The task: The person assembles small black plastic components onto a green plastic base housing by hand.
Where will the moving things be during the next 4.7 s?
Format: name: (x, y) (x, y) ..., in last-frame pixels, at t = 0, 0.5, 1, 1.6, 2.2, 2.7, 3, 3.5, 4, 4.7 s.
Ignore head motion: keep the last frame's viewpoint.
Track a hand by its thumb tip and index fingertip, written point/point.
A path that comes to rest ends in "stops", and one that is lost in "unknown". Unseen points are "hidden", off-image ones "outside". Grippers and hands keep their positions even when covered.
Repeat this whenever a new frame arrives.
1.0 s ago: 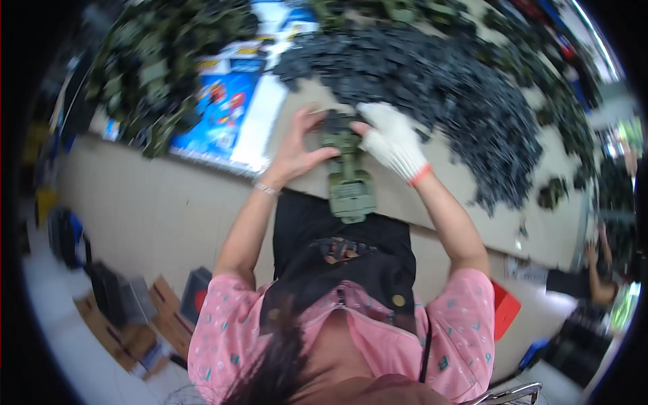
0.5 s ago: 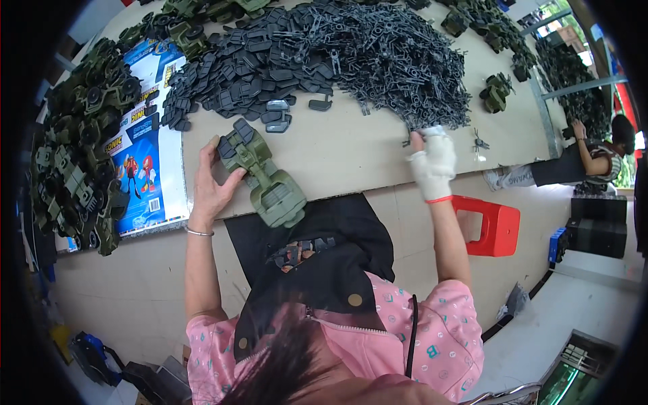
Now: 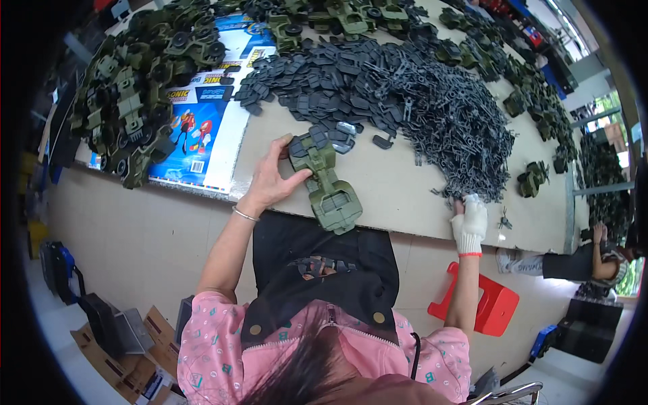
green toy military vehicle: (325, 184) (334, 179) (335, 181) (333, 180) (267, 92) hidden hidden hidden hidden hidden
small dark gray toy gun part: hidden (478, 184) (341, 133) (308, 102) (274, 74) hidden hidden hidden hidden hidden
green toy military vehicle: hidden hidden hidden hidden (179, 59) (210, 49) (214, 23) (259, 164) (296, 170) (296, 170)
left hand: (307, 174)/(289, 137) (317, 171)/(296, 133) (326, 175)/(303, 141) (332, 176)/(313, 153) (265, 105)/(225, 83) (215, 66)/(235, 34) (213, 30)/(216, 7) (247, 144)/(238, 148) (268, 137)/(252, 128) (307, 153)/(294, 116)
right hand: (458, 204)/(464, 195) (468, 190)/(472, 180) (338, 164)/(341, 148) (291, 157)/(293, 136) (303, 134)/(292, 84) outside (345, 49)/(340, 29) (249, 106)/(253, 91) (248, 92)/(254, 81) (308, 148)/(298, 123)

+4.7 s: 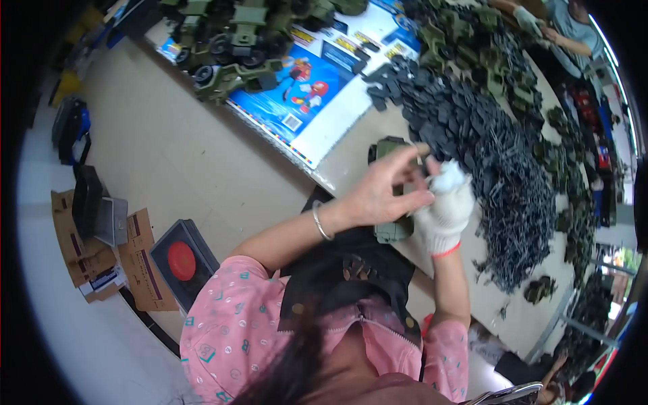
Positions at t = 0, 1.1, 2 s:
left hand: (425, 197)/(427, 153) (383, 172)/(392, 143) (382, 172)/(389, 144)
right hand: (418, 185)/(427, 161) (415, 160)/(418, 157) (412, 164)/(421, 158)

